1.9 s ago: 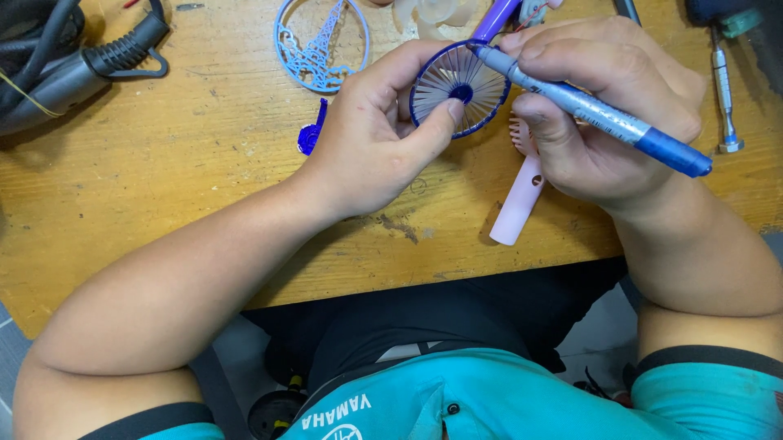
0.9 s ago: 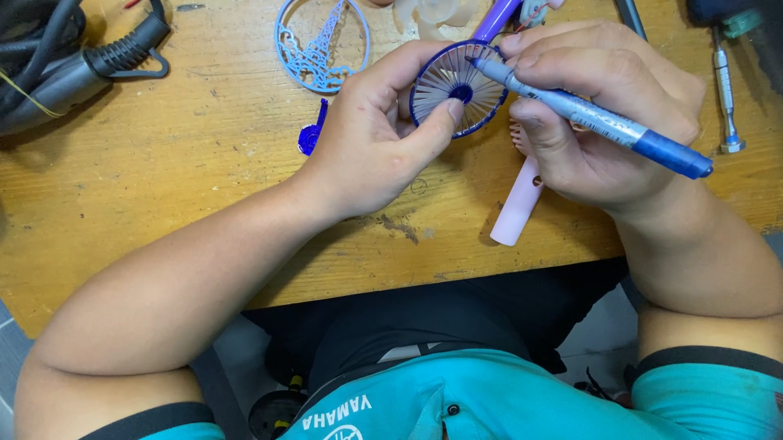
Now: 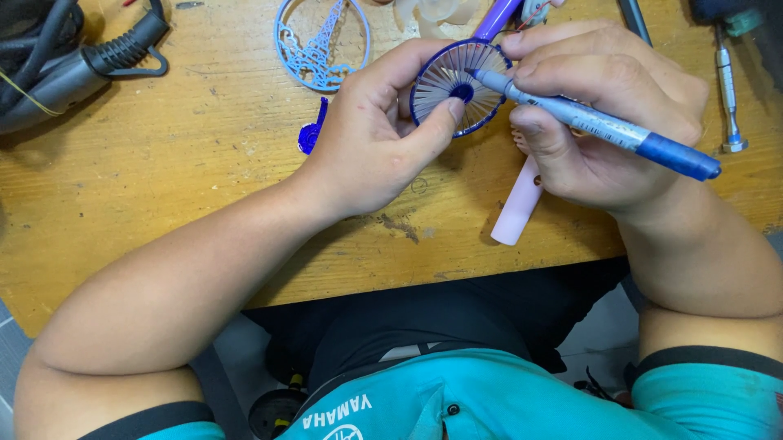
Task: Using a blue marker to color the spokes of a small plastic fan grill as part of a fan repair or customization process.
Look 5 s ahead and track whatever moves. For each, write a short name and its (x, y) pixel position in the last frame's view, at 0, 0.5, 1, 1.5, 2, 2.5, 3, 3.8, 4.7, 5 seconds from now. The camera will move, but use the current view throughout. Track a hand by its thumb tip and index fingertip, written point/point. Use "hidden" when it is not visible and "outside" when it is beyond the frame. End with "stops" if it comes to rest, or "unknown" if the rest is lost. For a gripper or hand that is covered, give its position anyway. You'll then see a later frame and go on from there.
blue marker: (593, 121) (591, 122) (595, 123) (592, 126) (620, 93) (623, 102) (629, 113) (606, 116) stops
left hand: (460, 104)/(474, 59) (459, 101)/(473, 59) (461, 104)/(473, 59) (460, 103)/(473, 58) (464, 109)/(466, 84) (459, 100)/(467, 77) stops
right hand: (521, 113)/(520, 81) (515, 117)/(518, 85) (519, 116)/(520, 88) (510, 119)/(514, 87) (571, 72)/(557, 38) (576, 90)/(570, 31) (533, 104)/(542, 58) (525, 103)/(525, 54) (518, 109)/(515, 68) (521, 104)/(522, 66)

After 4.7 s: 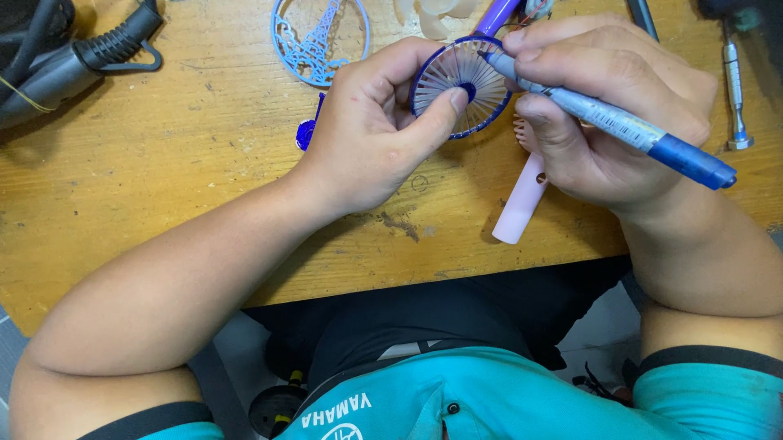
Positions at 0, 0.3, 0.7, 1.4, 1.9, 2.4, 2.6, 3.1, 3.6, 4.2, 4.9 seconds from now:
blue marker: (608, 117) (611, 115) (608, 117) (605, 122) (602, 126) (602, 128) (600, 130) (597, 130) (620, 119) (614, 113) (617, 113)
right hand: (523, 105)/(519, 63) (525, 100)/(527, 60) (522, 105)/(522, 63) (517, 114)/(513, 73) (516, 118)/(516, 79) (515, 121)/(514, 79) (512, 126)/(511, 83) (510, 127)/(509, 88) (522, 110)/(520, 75) (524, 104)/(526, 55) (529, 99)/(529, 56)

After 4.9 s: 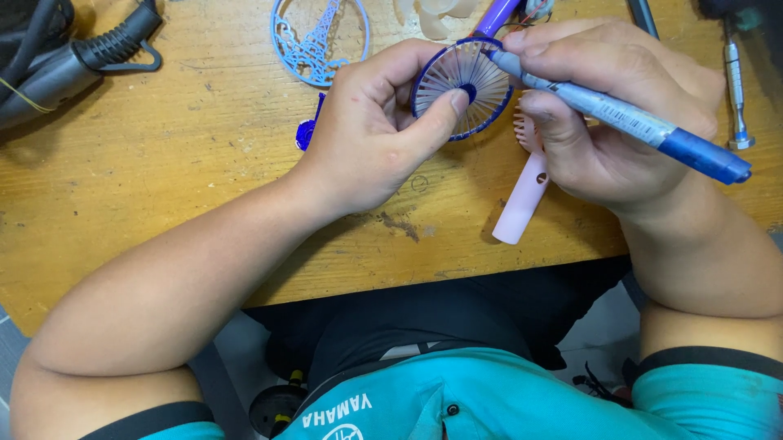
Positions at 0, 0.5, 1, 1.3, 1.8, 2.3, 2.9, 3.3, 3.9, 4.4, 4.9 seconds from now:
round blue-rimmed fan grill: (464, 89) (463, 89) (464, 89) (458, 86) (459, 82) (448, 84) (461, 84) (465, 47) (460, 61) (464, 65) (482, 107)
blue marker: (617, 114) (611, 114) (615, 115) (614, 113) (615, 104) (588, 97) (616, 86) (658, 59) (643, 82) (628, 80) (594, 113)
left hand: (462, 97)/(474, 66) (461, 96)/(473, 68) (461, 97)/(476, 63) (457, 93)/(474, 65) (457, 90)/(460, 66) (448, 91)/(446, 73) (460, 91)/(464, 65) (463, 63)/(468, 27) (458, 73)/(462, 38) (461, 78)/(465, 50) (480, 113)/(486, 98)
right hand: (529, 99)/(529, 56) (521, 105)/(524, 62) (541, 102)/(539, 55) (533, 101)/(534, 53) (534, 93)/(536, 39) (515, 93)/(511, 49) (541, 80)/(539, 39) (564, 49)/(563, 6) (562, 71)/(558, 28) (546, 73)/(543, 23) (544, 100)/(542, 72)

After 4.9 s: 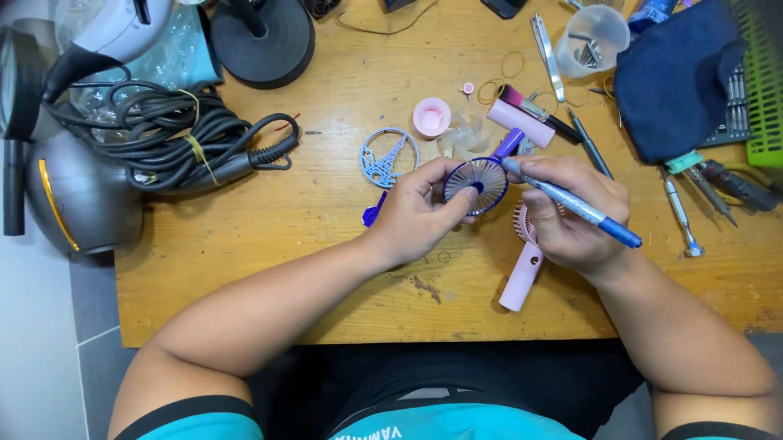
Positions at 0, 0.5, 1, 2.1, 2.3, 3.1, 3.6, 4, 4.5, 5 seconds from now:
round blue-rimmed fan grill: (476, 187) (477, 197) (451, 179) (454, 162) stops
blue marker: (570, 203) (563, 210) (540, 188) (556, 189) stops
left hand: (474, 193)/(479, 179) (475, 201)/(479, 191) (450, 185)/(451, 170) (452, 170)/(457, 146) (452, 170)/(460, 142) (443, 171)/(458, 140) stops
right hand: (526, 191)/(524, 166) (523, 203)/(521, 180) (496, 183)/(493, 160) (499, 180)/(494, 148) (501, 176)/(498, 144) (507, 175)/(505, 140) (505, 175)/(500, 143) (505, 173)/(500, 142) (503, 172)/(500, 141) (505, 180)/(498, 149)

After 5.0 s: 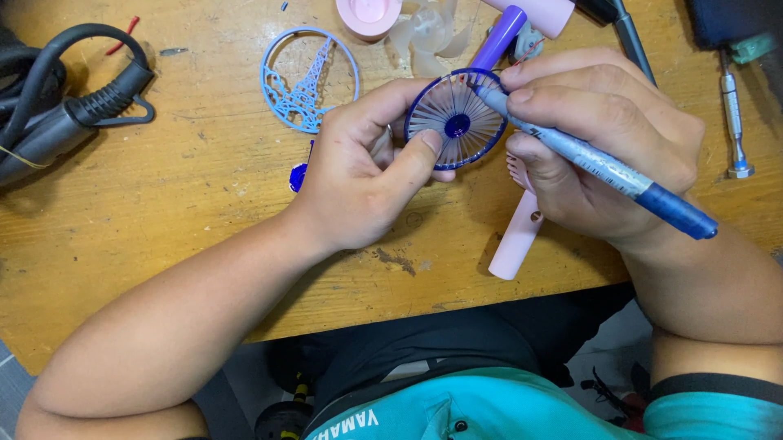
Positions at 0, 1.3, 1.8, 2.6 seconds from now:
blue marker: (593, 160) (589, 171) (589, 176) (616, 158)
right hand: (520, 147)/(512, 105) (508, 160)/(506, 121) (508, 161)/(505, 123) (535, 139)/(535, 105)

